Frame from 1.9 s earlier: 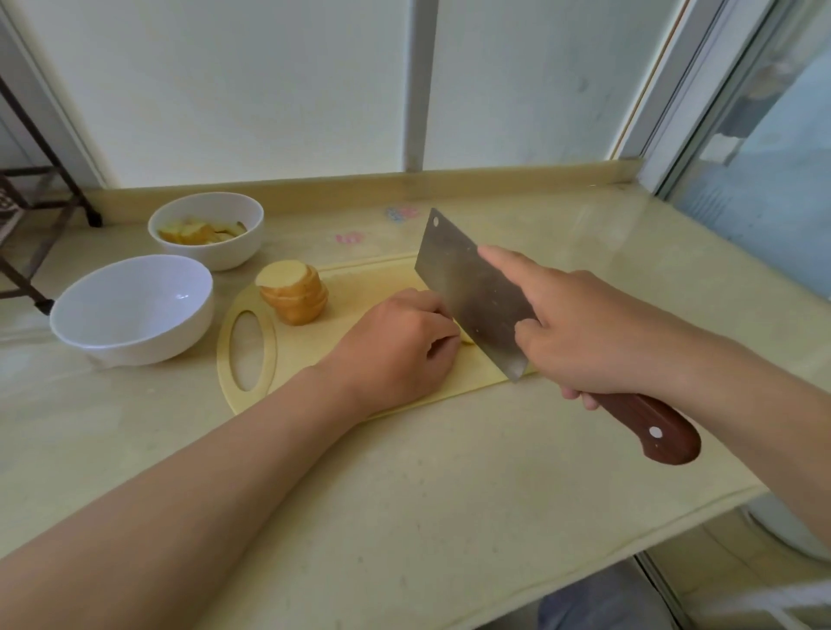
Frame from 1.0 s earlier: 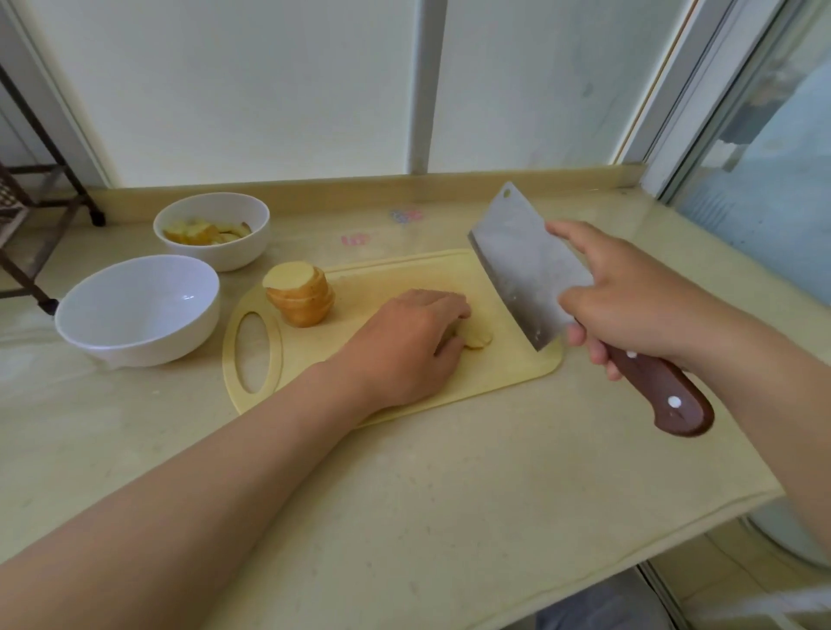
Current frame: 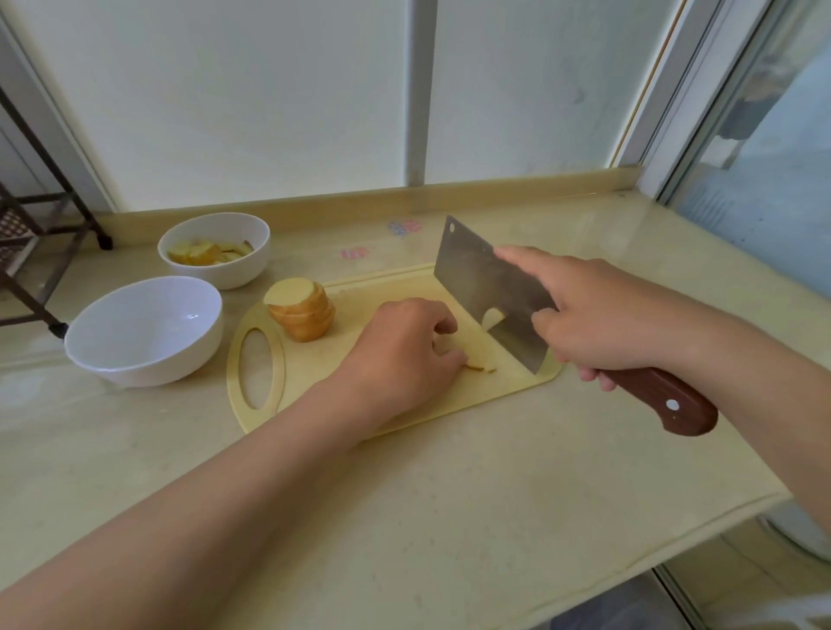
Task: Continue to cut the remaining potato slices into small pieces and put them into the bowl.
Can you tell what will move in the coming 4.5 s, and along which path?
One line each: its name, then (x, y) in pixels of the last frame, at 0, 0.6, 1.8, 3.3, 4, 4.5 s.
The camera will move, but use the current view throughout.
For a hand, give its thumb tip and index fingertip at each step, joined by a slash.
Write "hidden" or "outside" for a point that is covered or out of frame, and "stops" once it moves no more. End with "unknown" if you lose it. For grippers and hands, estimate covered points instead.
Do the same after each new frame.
steel cleaver with wooden handle: (506, 299) (498, 295) (564, 332) (502, 311) (471, 277) (534, 336)
round potato slice: (470, 355) (469, 351) (492, 364) (468, 347) stops
left hand: (467, 346)/(455, 323) (464, 323)/(468, 311) (471, 363)/(469, 370) (457, 352)/(455, 358) (451, 353)/(448, 360) (464, 358)/(458, 352)
right hand: (541, 312)/(486, 239) (534, 313)/(491, 227) (605, 340)/(566, 257) (542, 326)/(489, 241) (514, 291)/(465, 216) (564, 363)/(546, 288)

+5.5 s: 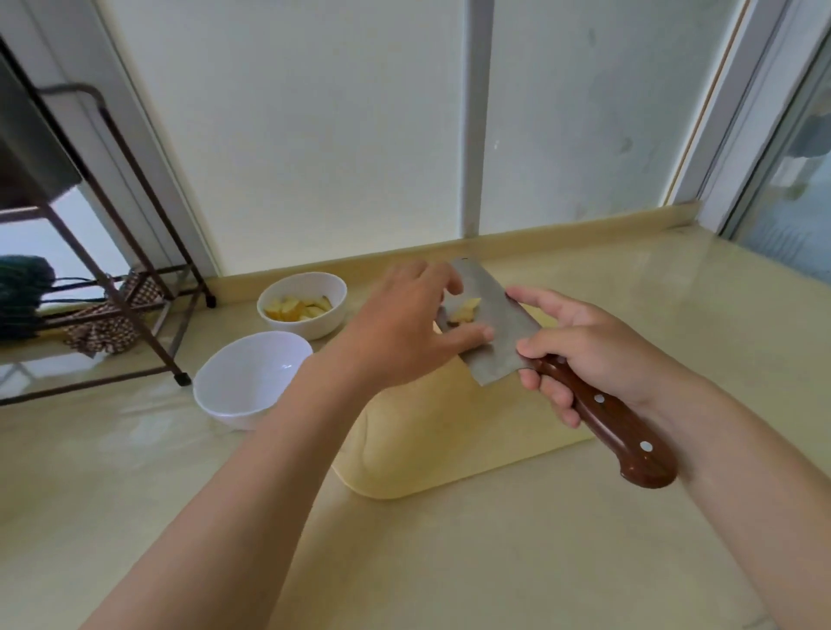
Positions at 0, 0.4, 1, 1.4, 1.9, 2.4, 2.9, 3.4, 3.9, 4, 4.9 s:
steel cleaver with wooden handle: (497, 333) (354, 294) (374, 273) (405, 269) (410, 265) (415, 266) (540, 312) (554, 327) (549, 348) (557, 354) (521, 341)
round potato slice: (369, 343) (369, 343) (369, 343) (369, 343) (378, 342) (386, 322) (454, 357) (515, 390) (531, 392) stops
left hand: (491, 329)/(461, 289) (350, 267)/(290, 231) (280, 284)/(255, 264) (352, 298)/(344, 276) (380, 358)/(382, 329) (399, 341)/(387, 311) (526, 356)/(473, 376) (507, 396)/(510, 378) (521, 391)/(526, 390) (521, 390)/(526, 391) (513, 392)/(515, 398)
right hand: (518, 345)/(498, 287) (370, 298)/(346, 251) (399, 275)/(380, 227) (433, 264)/(399, 210) (441, 258)/(406, 204) (446, 255)/(409, 207) (576, 317)/(537, 258) (591, 332)/(544, 264) (586, 359)/(528, 288) (593, 363)/(533, 294) (560, 348)/(505, 280)

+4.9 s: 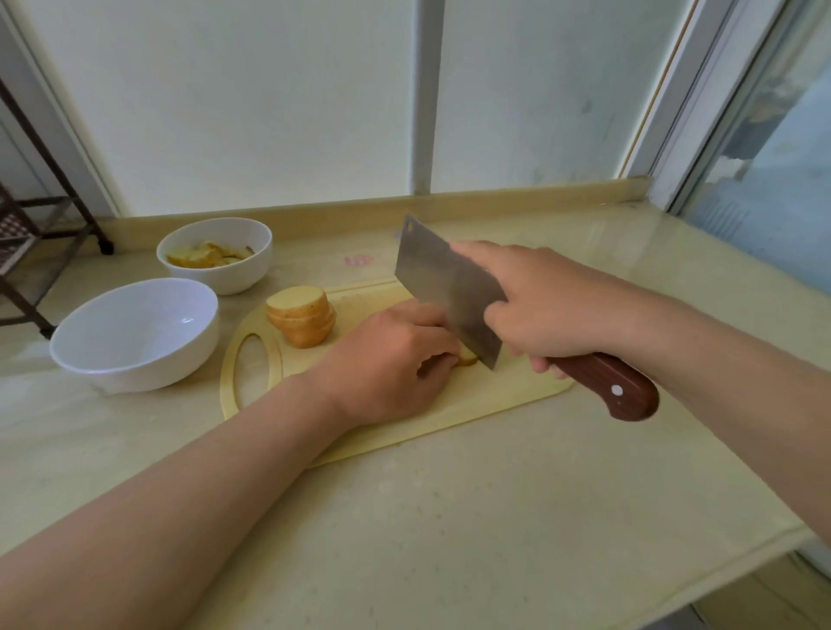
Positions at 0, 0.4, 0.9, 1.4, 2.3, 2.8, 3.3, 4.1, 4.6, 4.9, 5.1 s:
steel cleaver with wooden handle: (462, 297) (480, 317) (436, 279) (534, 314) (555, 331) (557, 358) (531, 335) (506, 316) (518, 327) (526, 352) (474, 319)
round potato slice: (465, 356) (458, 360) (467, 353) (446, 348) (465, 355) (473, 356) (475, 348) (472, 355) (477, 362) (475, 369) (474, 368)
left hand: (451, 353)/(453, 360) (447, 356)/(449, 366) (446, 362)/(451, 364) (448, 346)/(452, 315) (452, 346)/(461, 345) (473, 360)/(464, 341) (479, 357)/(451, 358) (471, 367)/(454, 362) (462, 369)/(470, 369) stops
right hand: (503, 304)/(448, 228) (517, 323)/(465, 241) (474, 303)/(425, 225) (574, 330)/(544, 255) (592, 350)/(562, 260) (599, 384)/(566, 285) (574, 350)/(535, 264) (552, 319)/(487, 248) (564, 335)/(497, 254) (572, 355)/(494, 273) (517, 344)/(463, 262)

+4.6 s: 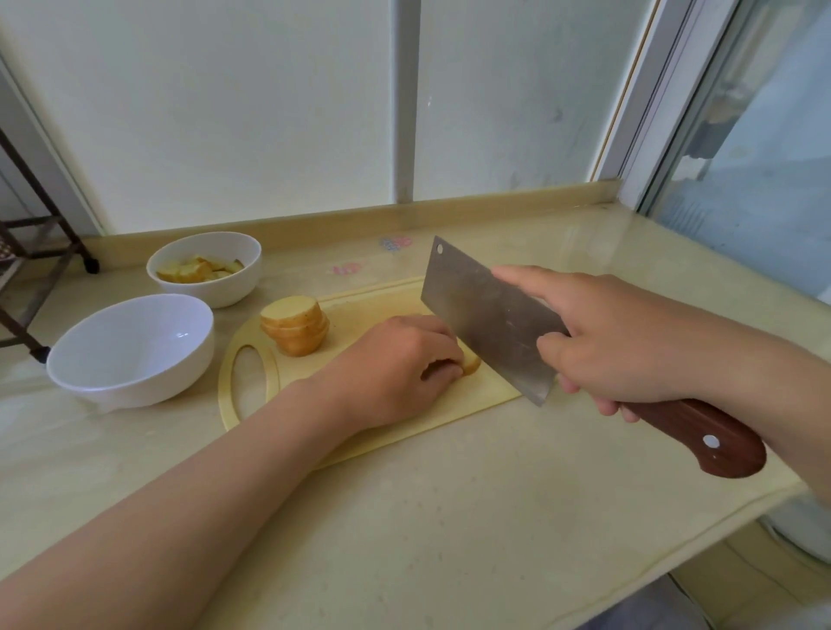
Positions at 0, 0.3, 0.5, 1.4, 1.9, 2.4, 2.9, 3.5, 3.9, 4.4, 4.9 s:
steel cleaver with wooden handle: (504, 326) (513, 349) (462, 321) (436, 300) (543, 339) (496, 367) (485, 344) (273, 249) (271, 229) (337, 182) (346, 152)
round potato slice: (467, 361) (466, 367) (465, 367) (457, 371) (458, 357) (459, 351) (446, 326) hidden hidden hidden hidden
left hand: (453, 369)/(460, 368) (455, 368)/(459, 371) (451, 371)/(458, 372) (444, 367)/(443, 371) (444, 363)/(438, 358) (444, 361)/(445, 357) (419, 281)/(422, 288) (281, 220)/(255, 187) (215, 217)/(184, 198) (294, 308)/(300, 271) (300, 329)/(311, 296)
right hand: (547, 332)/(482, 259) (555, 350)/(480, 277) (504, 342)/(450, 267) (476, 323)/(428, 247) (574, 364)/(553, 298) (526, 386)/(503, 315) (516, 359)/(492, 305) (299, 257)/(265, 203) (302, 230)/(281, 184) (373, 180)/(345, 133) (391, 151)/(367, 95)

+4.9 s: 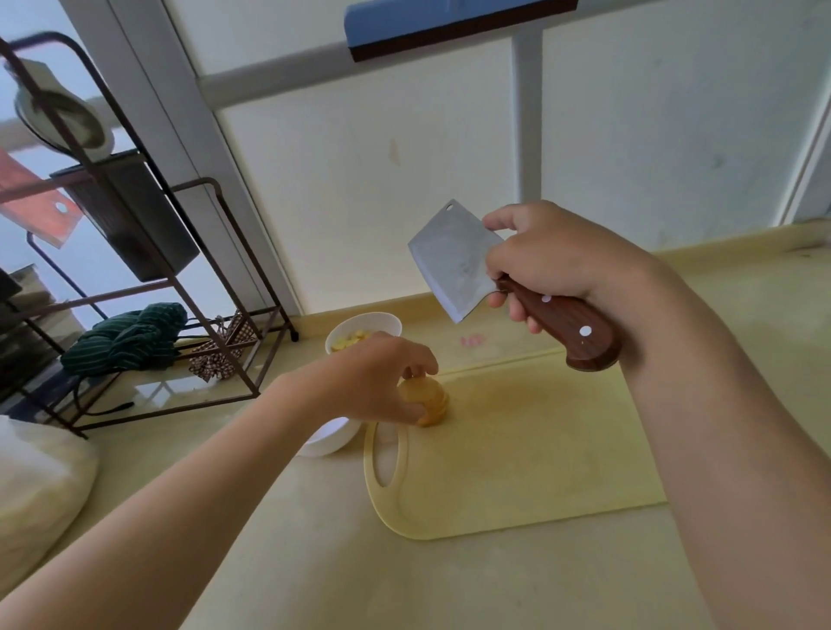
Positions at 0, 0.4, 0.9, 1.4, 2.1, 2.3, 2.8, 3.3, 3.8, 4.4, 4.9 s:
steel cleaver with wooden handle: (462, 265) (473, 258) (465, 272) (595, 343) (602, 394) (579, 383) (599, 391) (606, 408) (580, 386) (561, 372) (572, 396)
round potato slice: (419, 391) (418, 394) (418, 377) (542, 420) (585, 439) (575, 443) (585, 441) (586, 441) (576, 425) (564, 421) (563, 426)
left hand: (424, 408)/(435, 376) (420, 414)/(436, 382) (431, 399)/(435, 365) (571, 445)/(542, 396) (595, 452)/(565, 434) (583, 458)/(577, 431) (574, 446)/(582, 446) (576, 446)/(575, 447) (571, 422)/(563, 428) (550, 424)/(545, 439) (549, 423)/(541, 440)
right hand: (499, 265)/(482, 214) (511, 259)/(484, 218) (503, 269)/(478, 244) (657, 353)/(591, 307) (648, 409)/(627, 391) (628, 396)/(606, 378) (646, 403)/(634, 392) (648, 421)/(637, 411) (625, 398)/(615, 388) (605, 382)/(564, 345) (618, 408)/(553, 338)

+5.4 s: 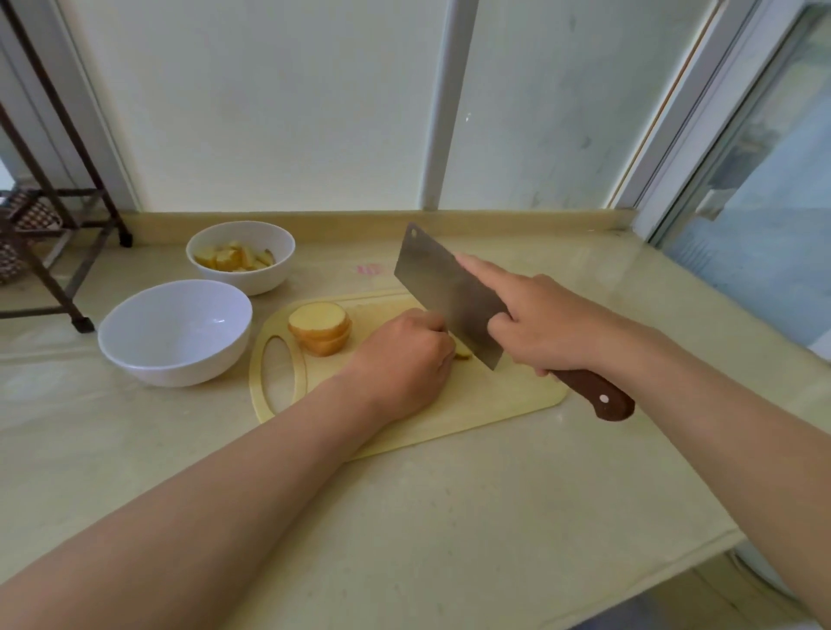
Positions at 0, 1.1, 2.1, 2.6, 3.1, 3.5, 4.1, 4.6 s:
steel cleaver with wooden handle: (462, 299) (518, 301) (508, 350) (505, 340) (520, 324) (508, 323) (512, 337) (470, 305)
round potato slice: (461, 349) (452, 332) (460, 338) (469, 346) (469, 352) (470, 355) (481, 368) (476, 365)
left hand: (449, 351)/(436, 367) (445, 349)/(436, 361) (454, 350)/(458, 305) (483, 358)/(444, 347) (480, 367)/(461, 336) (472, 371)/(465, 351) (470, 368)/(477, 368) (461, 371)/(470, 374)
right hand: (502, 314)/(451, 246) (557, 324)/(531, 254) (537, 367)/(511, 304) (537, 343)/(492, 281) (555, 334)/(516, 263) (544, 335)/(503, 267) (552, 348)/(501, 276) (501, 319)/(471, 250)

